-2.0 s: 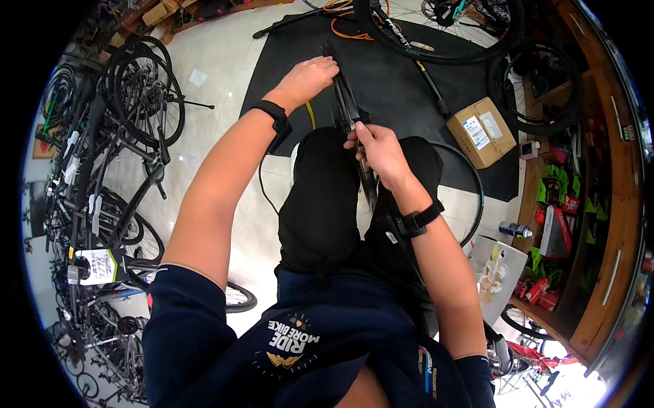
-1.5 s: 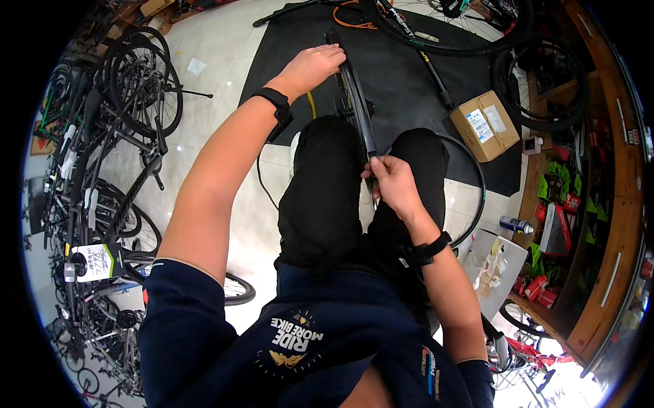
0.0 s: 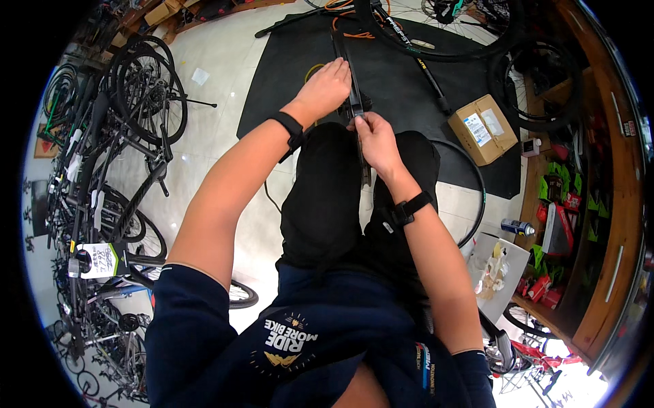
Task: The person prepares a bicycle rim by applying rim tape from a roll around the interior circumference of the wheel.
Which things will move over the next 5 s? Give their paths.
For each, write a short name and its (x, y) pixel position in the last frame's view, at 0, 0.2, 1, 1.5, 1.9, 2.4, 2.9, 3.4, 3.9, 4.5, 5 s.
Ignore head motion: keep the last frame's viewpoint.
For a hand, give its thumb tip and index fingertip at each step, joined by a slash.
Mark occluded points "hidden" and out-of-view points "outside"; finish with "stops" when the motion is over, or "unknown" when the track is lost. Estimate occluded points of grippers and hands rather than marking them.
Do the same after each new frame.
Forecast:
black bicycle wheel rim: (354, 102) (349, 104) (343, 104) (341, 102) (339, 102) (346, 104) (347, 116) (351, 120) stops
roll of black rim tape: (360, 123) (357, 135) (365, 163) (364, 155) (363, 155) (363, 155) (364, 170) (371, 172) (370, 174) (367, 171) (372, 184)
left hand: (339, 85)/(345, 68) (329, 75)/(335, 60) (321, 74)/(328, 57) (319, 79)/(324, 60) (316, 79)/(321, 64) (331, 92)/(334, 77) (327, 104)/(331, 87) (334, 104)/(340, 85) (336, 102)/(341, 79) (345, 107)/(347, 89) (331, 84)/(337, 69)
right hand: (356, 120)/(352, 127) (356, 133)/(353, 138) (364, 156)/(363, 164) (364, 146)/(359, 160) (364, 146)/(359, 161) (361, 145)/(357, 161) (362, 158)/(355, 179) (373, 158)/(365, 178) (370, 161)/(364, 180) (366, 162)/(359, 177) (373, 174)/(368, 185)

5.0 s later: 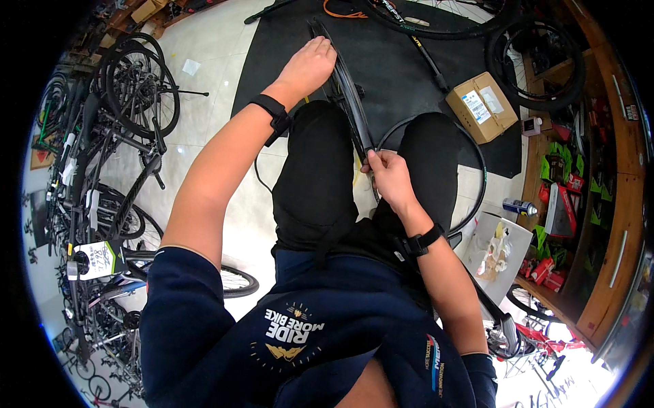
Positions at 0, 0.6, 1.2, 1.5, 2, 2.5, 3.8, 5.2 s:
roll of black rim tape: (370, 162) (372, 160) (369, 157) (363, 152) (358, 137) (360, 130) (350, 116) (364, 166)
left hand: (324, 60)/(330, 46) (322, 64)/(328, 47) (319, 64)/(326, 46) (313, 59)/(321, 43) (328, 83)/(327, 64) (333, 88)/(336, 71) (331, 41)/(340, 53) (332, 42)/(340, 53)
right hand: (370, 151)/(365, 163) (372, 150)/(367, 162) (369, 148)/(366, 163) (364, 142)/(362, 158) (357, 127)/(357, 145) (358, 116)/(356, 137) (345, 104)/(342, 118) (364, 150)/(357, 167)

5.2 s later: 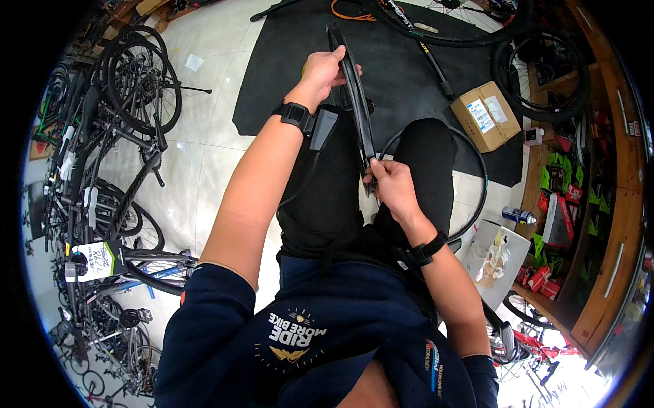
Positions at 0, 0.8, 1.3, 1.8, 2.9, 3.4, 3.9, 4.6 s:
black bicycle wheel rim: (356, 104) (357, 104) (357, 104) (358, 99) (355, 97) (353, 94) (358, 91) (352, 89)
roll of black rim tape: (372, 174) (373, 172) (370, 166) (366, 154) (362, 143) (363, 132) (371, 166) (367, 155)
left hand: (344, 46)/(351, 58) (343, 47)/(351, 59) (351, 70)/(343, 72) (349, 78)/(340, 51) (340, 82)/(349, 64) (336, 57)/(341, 40) (337, 51)/(344, 37) (333, 48)/(339, 31)
right hand: (373, 159)/(365, 175) (373, 159)/(368, 177) (369, 153)/(365, 171) (365, 142)/(361, 160) (360, 129)/(354, 147) (361, 122)/(355, 132) (371, 155)/(364, 169) (365, 144)/(361, 159)

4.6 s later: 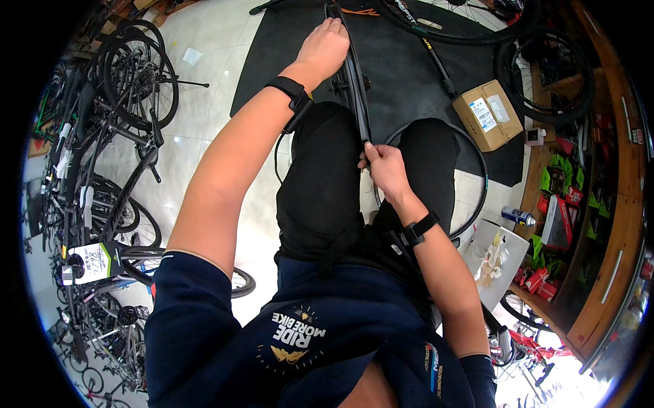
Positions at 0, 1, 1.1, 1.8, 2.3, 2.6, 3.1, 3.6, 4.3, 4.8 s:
black bicycle wheel rim: (354, 86) (358, 88) (359, 88) (360, 84) (358, 93) stops
roll of black rim tape: (368, 154) (364, 149) (364, 147) (365, 132) (364, 116) (365, 120) (372, 171) (376, 172) (373, 165) (366, 150)
left hand: (334, 43)/(341, 25) (349, 114)/(352, 90) (351, 112)/(354, 89) (361, 85)/(358, 99) (354, 53)/(356, 71) (354, 43)/(351, 61) (355, 37)/(352, 56) (350, 37)/(349, 56) (351, 35)/(349, 56) (358, 77)/(348, 77)
right hand: (366, 143)/(361, 158) (361, 139)/(357, 155) (361, 136)/(357, 153) (365, 119)/(359, 142) (363, 107)/(354, 121) (360, 114)/(355, 124) (372, 158)/(366, 170) (376, 160)/(368, 175) (373, 154)/(369, 171) (365, 138)/(362, 157)

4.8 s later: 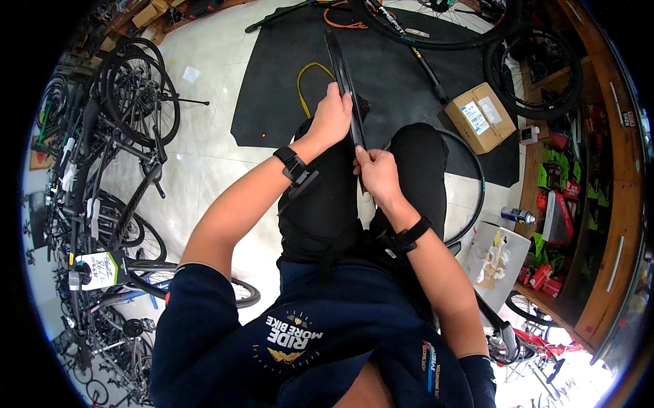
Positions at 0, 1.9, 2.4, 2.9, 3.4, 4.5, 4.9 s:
roll of black rim tape: (360, 158) (370, 177) (367, 169) (363, 149) (363, 133) (371, 183) (369, 172)
left hand: (348, 90)/(339, 91) (342, 49)/(338, 59) (332, 53)/(328, 63) (360, 106)/(350, 114) (343, 65)/(339, 75) (339, 47)/(334, 59) (335, 47)/(328, 57)
right hand: (357, 147)/(356, 166) (370, 165)/(363, 182) (367, 157)/(363, 176) (362, 137)/(359, 158) (362, 120)/(357, 144) (371, 172)/(366, 187) (369, 163)/(367, 180)

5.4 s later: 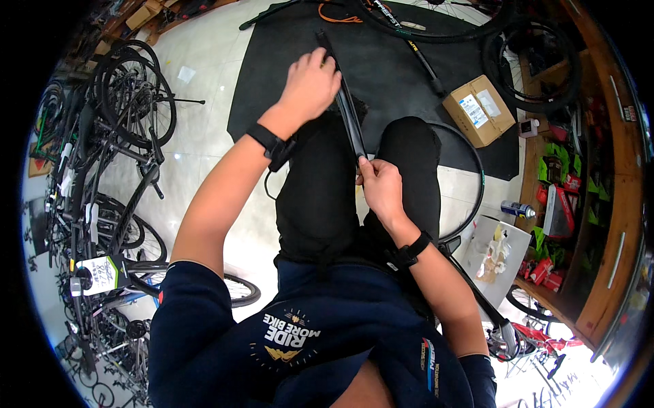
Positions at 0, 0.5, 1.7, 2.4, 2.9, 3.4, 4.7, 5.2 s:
roll of black rim tape: (362, 167) (359, 152) (363, 164) (357, 149) (356, 135) (358, 131) (359, 152) (357, 131)
left hand: (339, 76)/(333, 60) (342, 81)/(338, 64) (343, 48)/(345, 37) (343, 83)/(349, 96) (341, 64)/(341, 87) (331, 42)/(329, 57) (330, 48)/(322, 55) (345, 79)/(339, 93)
right hand: (363, 158)/(361, 176) (358, 145)/(356, 157) (360, 154)/(358, 167) (354, 140)/(353, 156) (355, 122)/(353, 147) (357, 124)/(354, 137) (358, 141)/(355, 158) (356, 120)/(352, 140)

